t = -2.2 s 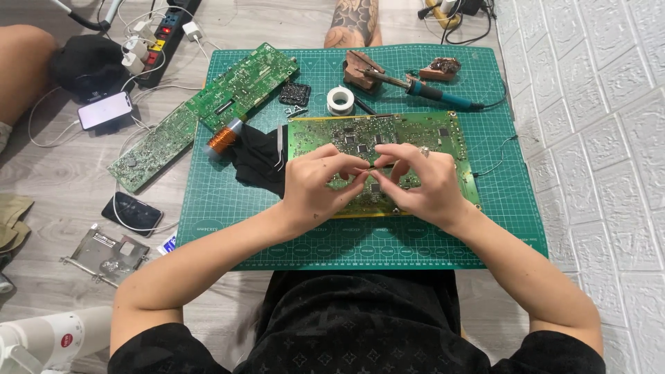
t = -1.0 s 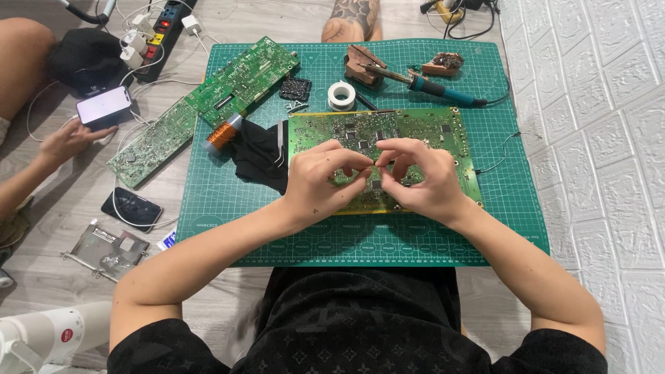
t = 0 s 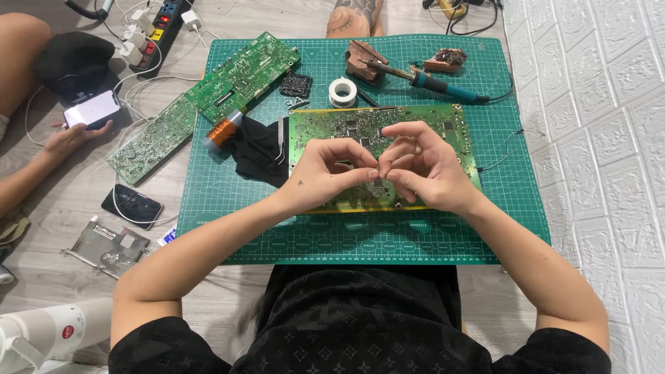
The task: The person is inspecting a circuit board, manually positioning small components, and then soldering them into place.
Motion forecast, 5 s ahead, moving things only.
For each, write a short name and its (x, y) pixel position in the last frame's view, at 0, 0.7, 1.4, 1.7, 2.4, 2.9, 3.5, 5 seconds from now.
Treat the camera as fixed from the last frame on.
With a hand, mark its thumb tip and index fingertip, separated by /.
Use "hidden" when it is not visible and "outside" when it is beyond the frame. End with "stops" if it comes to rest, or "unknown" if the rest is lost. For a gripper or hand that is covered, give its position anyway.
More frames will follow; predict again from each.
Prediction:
left hand: (375, 174)/(378, 166) (372, 169)/(379, 176) (370, 165)/(374, 168) (372, 166)/(376, 167) (373, 163)/(377, 167) (368, 160)/(373, 153) (369, 164)/(374, 159) (375, 170)/(380, 173)
right hand: (390, 172)/(385, 128) (384, 170)/(388, 138) (390, 168)/(388, 125) (389, 167)/(390, 121) (381, 161)/(388, 122) (389, 160)/(394, 115) (387, 167)/(392, 122) (384, 164)/(386, 126)

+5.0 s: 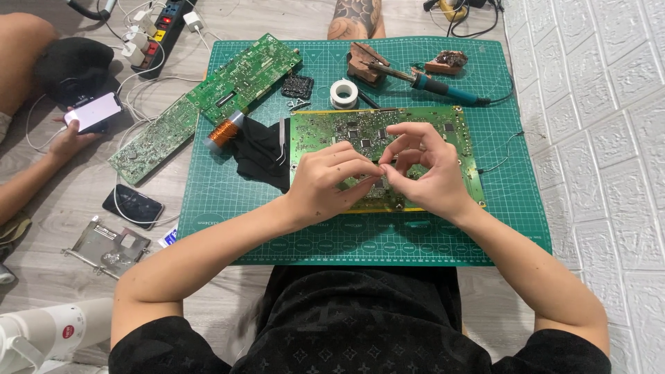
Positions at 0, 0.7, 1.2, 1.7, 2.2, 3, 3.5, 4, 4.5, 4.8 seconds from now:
left hand: (375, 170)/(381, 173) (371, 165)/(379, 163) (377, 169)/(383, 168) (377, 173)/(379, 167) (382, 175)/(382, 164) (380, 173)/(382, 162) (379, 173)/(382, 166) (380, 173)/(379, 172) (383, 184)/(384, 163) (379, 179)/(376, 165)
right hand: (384, 165)/(387, 126) (384, 168)/(381, 127) (383, 170)/(386, 115) (387, 168)/(393, 113) (383, 165)/(389, 116) (387, 162)/(388, 123) (387, 162)/(387, 126) (389, 164)/(382, 134) (386, 163)/(386, 144) (383, 167)/(383, 153)

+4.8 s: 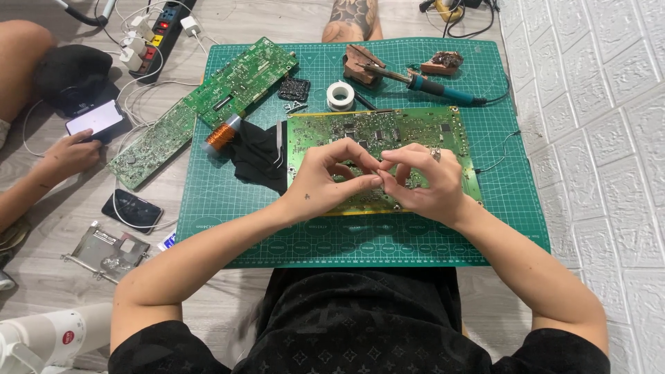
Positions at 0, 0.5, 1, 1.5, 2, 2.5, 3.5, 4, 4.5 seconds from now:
left hand: (377, 180)/(374, 166) (378, 182)/(374, 164) (379, 188)/(374, 155) (379, 188)/(373, 171) (380, 189)/(378, 176) (384, 193)/(383, 184) (382, 197)/(386, 186) (383, 192)/(386, 182) (383, 190)/(384, 181)
right hand: (380, 169)/(381, 155) (397, 165)/(384, 162) (373, 177)/(370, 172) (377, 177)/(374, 173) (377, 174)/(371, 171) (378, 177)/(372, 176) stops

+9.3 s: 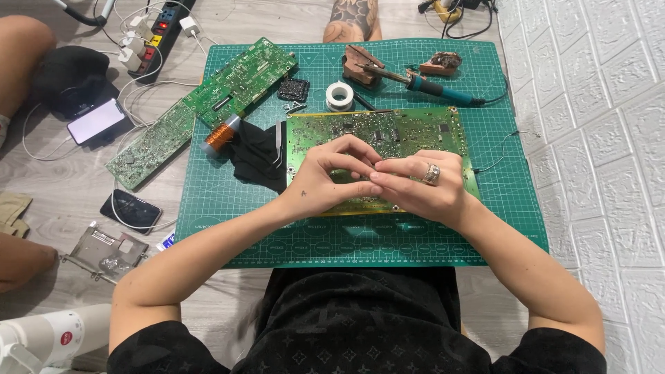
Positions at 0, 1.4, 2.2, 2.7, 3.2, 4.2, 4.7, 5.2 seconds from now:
left hand: (378, 190)/(379, 177) (379, 191)/(380, 179) (381, 193)/(380, 180) (375, 178)/(379, 175) (374, 178)/(373, 172) (373, 173)/(374, 170) stops
right hand: (377, 178)/(375, 178) (379, 179)/(374, 177) (379, 179)/(371, 177) (378, 172)/(372, 173) (375, 170)/(373, 169) (379, 170)/(375, 163) (381, 167)/(379, 165) (381, 168)/(378, 168)

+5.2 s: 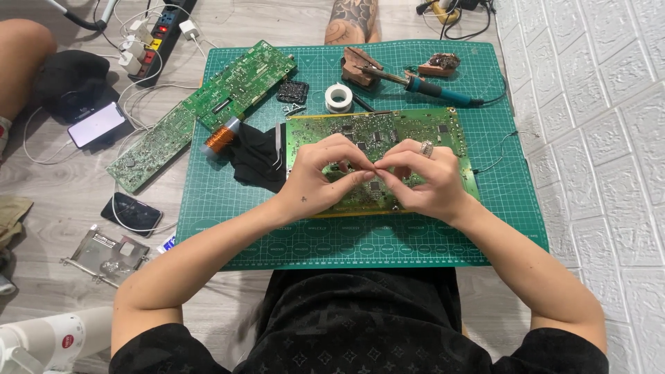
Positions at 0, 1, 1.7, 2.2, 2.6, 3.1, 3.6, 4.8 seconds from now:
left hand: (371, 171)/(371, 169) (366, 169)/(367, 169) (365, 161)/(368, 163) (372, 177)/(370, 174) (370, 188)/(368, 186) (366, 172)/(363, 172) (364, 167)/(363, 167) (366, 167)/(367, 168)
right hand: (380, 168)/(377, 168) (378, 174)/(373, 170) (379, 170)/(372, 149) (380, 171)/(376, 132) (381, 178)/(376, 130) stops

